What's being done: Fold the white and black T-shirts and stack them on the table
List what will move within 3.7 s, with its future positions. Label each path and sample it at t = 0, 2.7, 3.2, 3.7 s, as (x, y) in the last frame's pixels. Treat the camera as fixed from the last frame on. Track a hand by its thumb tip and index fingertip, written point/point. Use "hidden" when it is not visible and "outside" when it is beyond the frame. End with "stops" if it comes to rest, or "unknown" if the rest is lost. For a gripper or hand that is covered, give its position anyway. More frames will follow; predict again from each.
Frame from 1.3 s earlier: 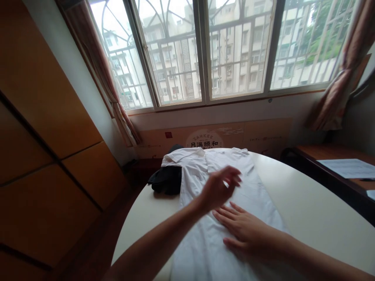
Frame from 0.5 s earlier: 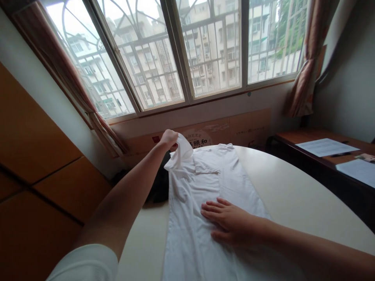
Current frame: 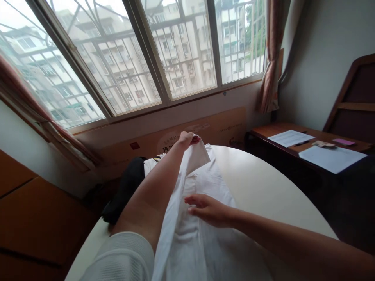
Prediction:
white T-shirt: (196, 219) (207, 207) (215, 203) (213, 202)
left hand: (197, 134)/(197, 132) outside/(200, 280) (178, 157)/(179, 151) (175, 149)/(174, 149)
right hand: (186, 213)/(181, 204) (205, 150)/(208, 149) unknown

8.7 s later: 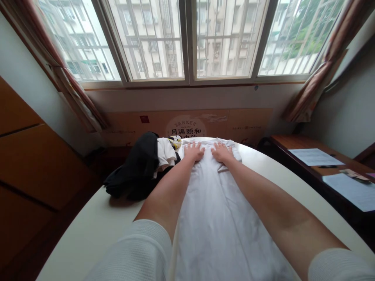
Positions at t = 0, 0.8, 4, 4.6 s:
white T-shirt: (216, 205) (216, 205) (221, 225) (223, 233)
left hand: (205, 147)/(200, 142) (194, 149)/(187, 144) outside outside
right hand: (212, 148)/(215, 143) (220, 152)/(224, 145) outside outside

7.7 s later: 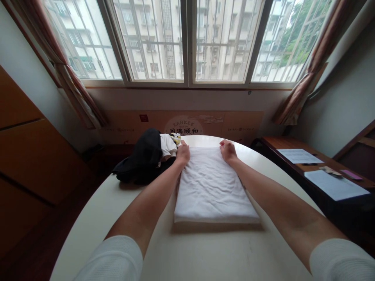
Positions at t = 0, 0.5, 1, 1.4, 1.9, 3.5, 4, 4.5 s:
white T-shirt: (211, 187) (211, 191) (211, 191) (211, 191) (211, 191) (244, 172) (245, 173) (251, 174)
left hand: (187, 146)/(185, 145) (202, 163)/(199, 155) (219, 214)/(212, 189) (244, 264)/(243, 220) (249, 271)/(251, 230) (220, 179)/(215, 177) (226, 185)/(217, 177) (166, 147)/(161, 143)
right hand: (222, 146)/(219, 145) (208, 154)/(211, 147) (204, 164)/(204, 153) (185, 172)/(180, 163) (195, 159)/(195, 149) (253, 155)/(251, 155) (253, 153)/(254, 149) (212, 174)/(215, 163)

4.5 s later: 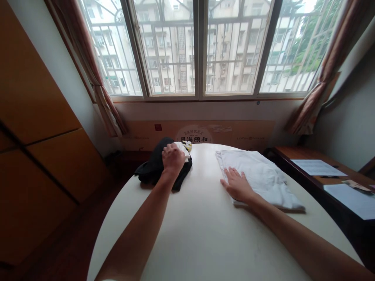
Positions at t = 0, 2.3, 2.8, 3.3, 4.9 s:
white T-shirt: (258, 178) (253, 158) stops
black T-shirt with pink lettering: (157, 162) (216, 209) (216, 210) (208, 197) (203, 197)
left hand: (181, 153)/(177, 149) (195, 176)/(193, 172) (212, 184)/(206, 185) (210, 150)/(212, 145) (183, 163)/(178, 164)
right hand: (222, 179)/(224, 169) (239, 171)/(240, 175) (241, 170)/(237, 164) (238, 172)/(235, 154) (226, 181)/(222, 167)

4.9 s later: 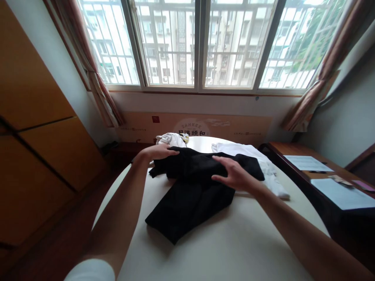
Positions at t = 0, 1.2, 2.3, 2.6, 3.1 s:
black T-shirt with pink lettering: (196, 186) (196, 181) (199, 186) (198, 185) (195, 178)
left hand: (178, 153)/(173, 154) (149, 132)/(147, 135) (188, 163)/(182, 164) (183, 144)/(183, 143) (189, 122)/(189, 121)
right hand: (219, 171)/(216, 158) (263, 146)/(252, 156) (254, 157)/(251, 154) (242, 159)/(245, 166) (234, 159)/(235, 157)

